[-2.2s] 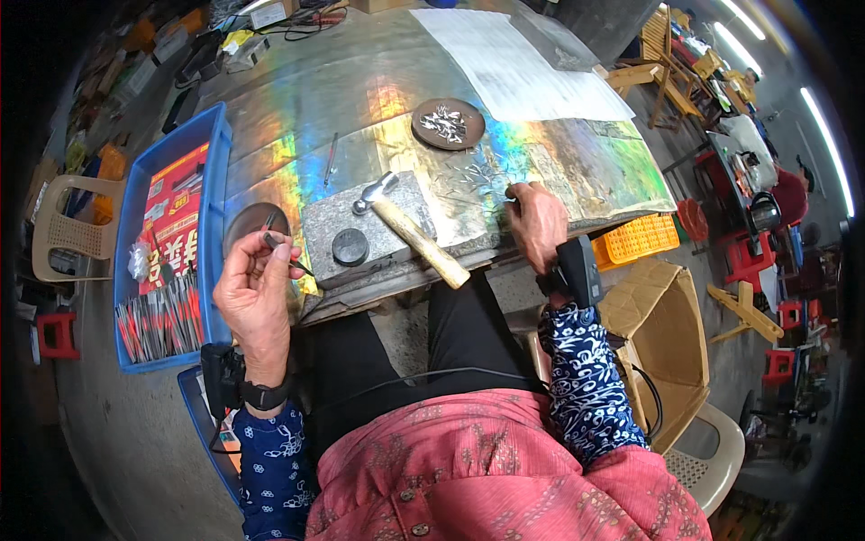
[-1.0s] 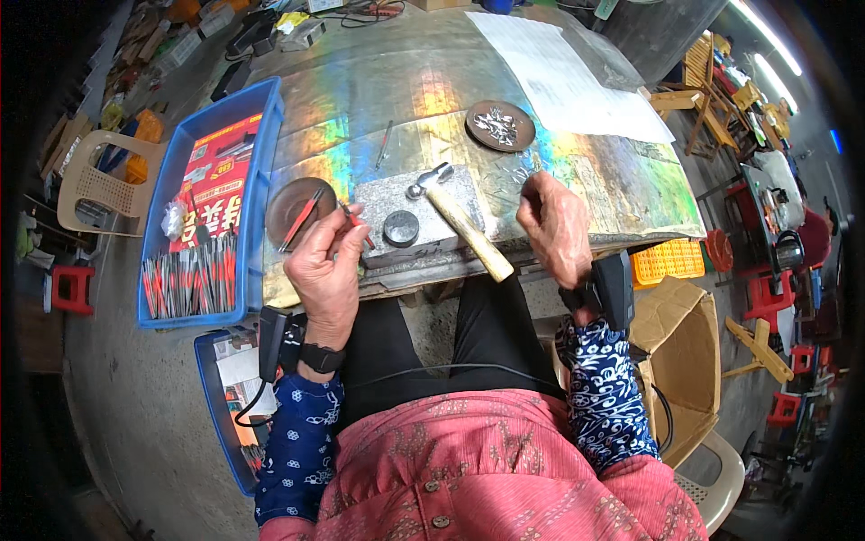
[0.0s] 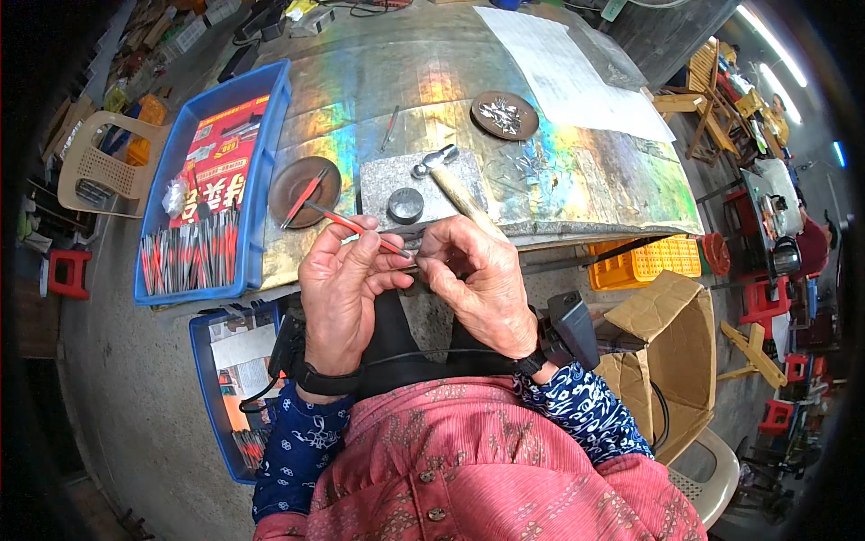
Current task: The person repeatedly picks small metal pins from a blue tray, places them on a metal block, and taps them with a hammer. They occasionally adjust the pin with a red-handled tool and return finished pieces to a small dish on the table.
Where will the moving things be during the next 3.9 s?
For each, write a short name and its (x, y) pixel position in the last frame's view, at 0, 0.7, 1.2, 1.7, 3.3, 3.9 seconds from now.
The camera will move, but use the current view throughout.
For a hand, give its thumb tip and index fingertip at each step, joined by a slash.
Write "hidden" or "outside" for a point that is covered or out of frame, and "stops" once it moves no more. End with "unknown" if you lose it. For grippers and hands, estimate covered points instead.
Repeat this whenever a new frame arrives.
wooden-handled ball-peen hammer: (461, 199) (461, 199) (461, 199) (458, 198) (504, 151) (677, 66)
red-handled tweezers: (355, 227) (358, 234) (361, 239) (354, 188) (414, 189) (414, 189)
small metal tip: (412, 257) (415, 261) (411, 263) (400, 216) hidden hidden
left hand: (368, 233)/(371, 220) (378, 243)/(375, 225) (378, 245)/(383, 233) (376, 196)/(377, 187) (410, 203)/(406, 190) (411, 204)/(407, 191)
right hand: (431, 263)/(427, 249) (430, 264)/(429, 257) (418, 266)/(427, 260) (451, 227)/(459, 213) (557, 227)/(557, 169) (663, 203)/(657, 101)

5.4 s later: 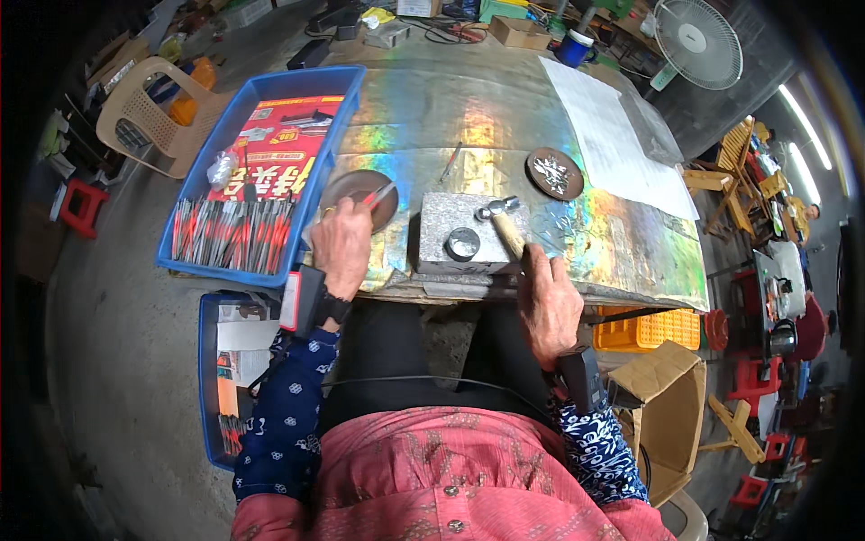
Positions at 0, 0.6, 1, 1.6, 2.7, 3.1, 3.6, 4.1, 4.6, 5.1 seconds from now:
red-handled tweezers: hidden hidden hidden (245, 218) (312, 228) (397, 232) (425, 248) (436, 258) stops
left hand: (358, 214)/(359, 216) (268, 236)/(263, 226) (249, 245)/(250, 247) (241, 240)/(236, 228) (311, 230)/(315, 220) (411, 243)/(409, 215) (441, 258)/(444, 247) (442, 266)/(447, 252) stops
right hand: (526, 286)/(534, 243) (524, 284)/(533, 247) (522, 280)/(532, 248) (580, 255)/(580, 250) (567, 251)/(576, 246) (572, 251)/(571, 231) (502, 297)/(501, 291) (493, 302)/(492, 297) stops

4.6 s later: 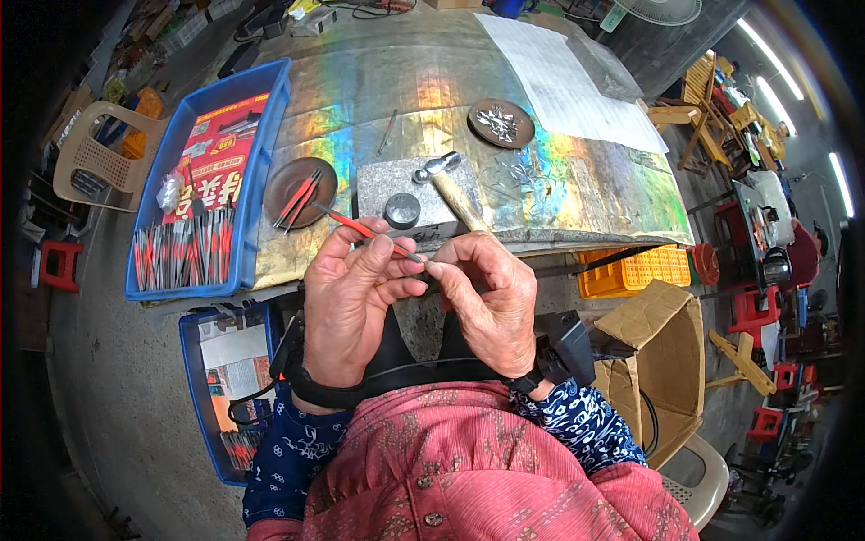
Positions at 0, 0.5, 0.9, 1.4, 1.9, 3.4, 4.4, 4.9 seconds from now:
wooden-handled ball-peen hammer: (461, 207) (461, 207) (461, 207) (460, 206) (459, 206) (519, 146) (482, 200) (456, 201)
red-handled tweezers: (368, 231) (365, 229) (361, 226) (358, 182) (373, 185) (411, 194) (329, 180) (296, 189)
small metal tip: (423, 261) (422, 257) (417, 247) (398, 213) (399, 213) hidden hidden hidden
left hand: (376, 240)/(382, 221) (381, 236)/(382, 220) (380, 232)/(383, 221) (377, 192)/(375, 182) (392, 198)/(389, 191) (407, 207)/(402, 194) (346, 188)/(354, 183) (301, 205)/(293, 190)
right hand: (433, 267)/(440, 265) (434, 264)/(441, 258) (426, 255)/(433, 249) (476, 239)/(480, 208) (472, 241)/(482, 208) (555, 237)/(566, 172) (503, 231)/(507, 201) (480, 246)/(482, 202)

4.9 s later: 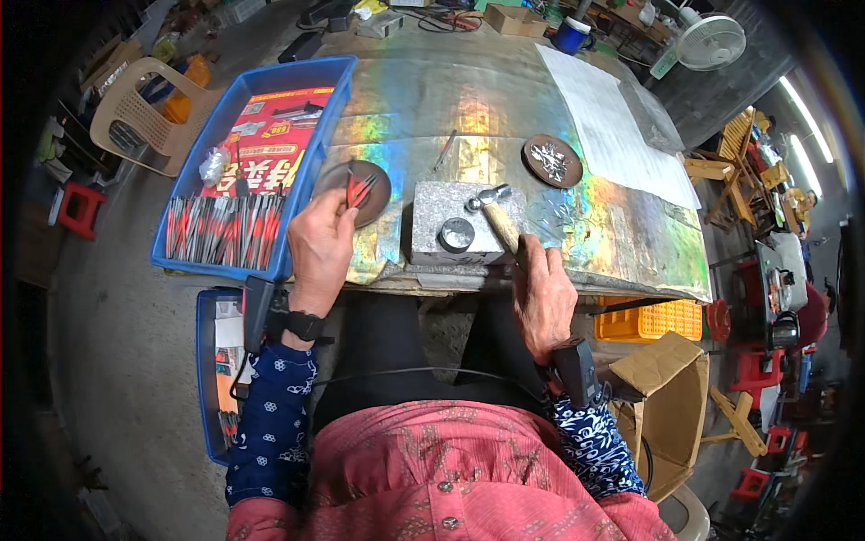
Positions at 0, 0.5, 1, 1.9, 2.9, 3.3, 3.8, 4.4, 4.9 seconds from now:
red-handled tweezers: (351, 191) (355, 198) (358, 207) stops
red-handled tweezers: hidden hidden hidden (273, 204) (415, 211) (424, 219) (411, 231) (424, 249) (427, 251)
small metal tip: hidden hidden hidden hidden hidden hidden (494, 271) (468, 278) (471, 277)
left hand: (353, 207)/(347, 191) (345, 214)/(347, 215) (259, 235)/(251, 229) (286, 215)/(289, 199) (429, 226)/(429, 216) (430, 234)/(426, 220) (427, 242)/(430, 231) (428, 252)/(437, 241) (434, 257)/(442, 246)
right hand: (518, 278)/(529, 236) (512, 273)/(524, 236) (513, 276)/(526, 235) (576, 265)/(574, 254) (568, 252)/(576, 252) (554, 259)/(557, 253) (505, 277)/(503, 270) (481, 286)/(482, 281) (483, 285)/(487, 287)

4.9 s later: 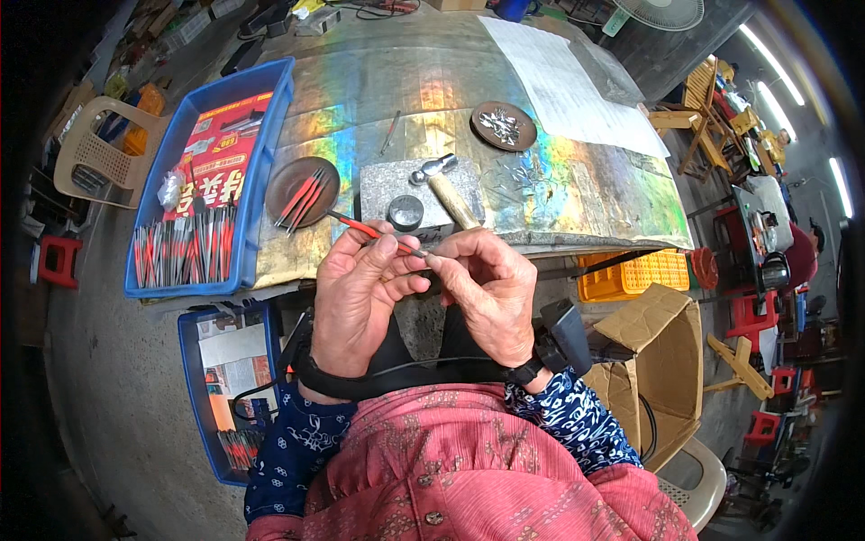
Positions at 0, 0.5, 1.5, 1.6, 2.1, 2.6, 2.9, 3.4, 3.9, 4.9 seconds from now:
wooden-handled ball-peen hammer: (458, 208) (458, 208) (456, 208) (455, 208) (456, 207) (491, 180) (616, 156) (667, 128) (501, 177) (458, 203)
red-handled tweezers: (374, 234) (365, 229) (374, 185) (374, 185) (392, 191) (412, 196) (414, 196) (413, 195) (407, 193) (304, 201)
small metal tip: (423, 253) (417, 250) (403, 213) (402, 213) hidden hidden hidden hidden hidden hidden
left hand: (381, 239)/(389, 227) (383, 235)/(384, 222) (394, 199)/(391, 192) (394, 198)/(392, 191) (401, 206)/(398, 198) (409, 208)/(404, 199) (410, 210)/(406, 200) (409, 208)/(407, 197) (407, 208)/(403, 195) (294, 216)/(292, 207)
right hand: (436, 260)/(441, 261) (426, 261)/(435, 257) (467, 248)/(476, 209) (467, 248)/(475, 210) (469, 241)/(477, 210) (523, 232)/(530, 201) (583, 261)/(598, 189) (626, 261)/(641, 169) (532, 231)/(535, 195) (471, 240)/(479, 202)

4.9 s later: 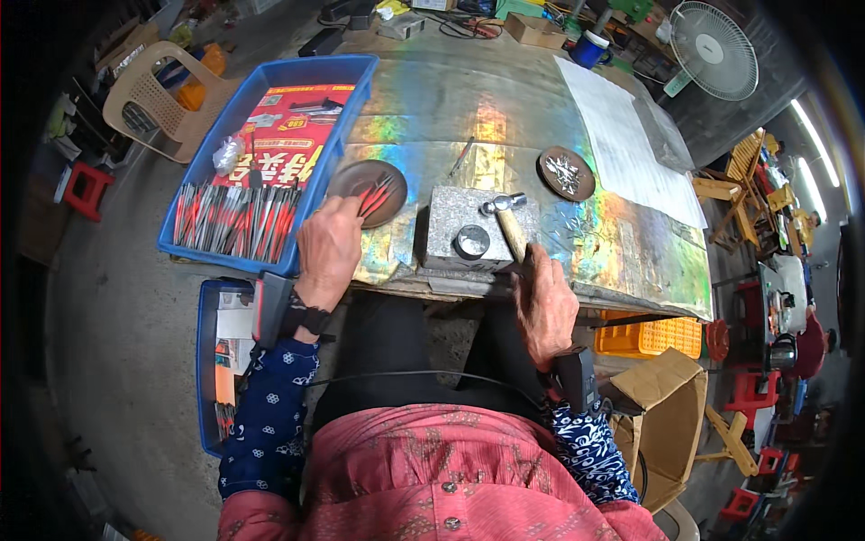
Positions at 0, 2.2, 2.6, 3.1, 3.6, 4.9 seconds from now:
red-handled tweezers: hidden (270, 185) (320, 195) (371, 208) (408, 218) (444, 248)
small metal tip: hidden hidden hidden hidden (594, 241) (488, 293)
left hand: (355, 214)/(354, 206) (271, 208)/(269, 196) (325, 210)/(331, 195) (378, 221)/(384, 207) (420, 233)/(423, 225) (459, 262)/(461, 247)
right hand: (520, 277)/(535, 243) (580, 266)/(581, 264) (572, 264)/(577, 262) (591, 257)/(593, 256) (590, 250)/(590, 242) (496, 300)/(507, 289)

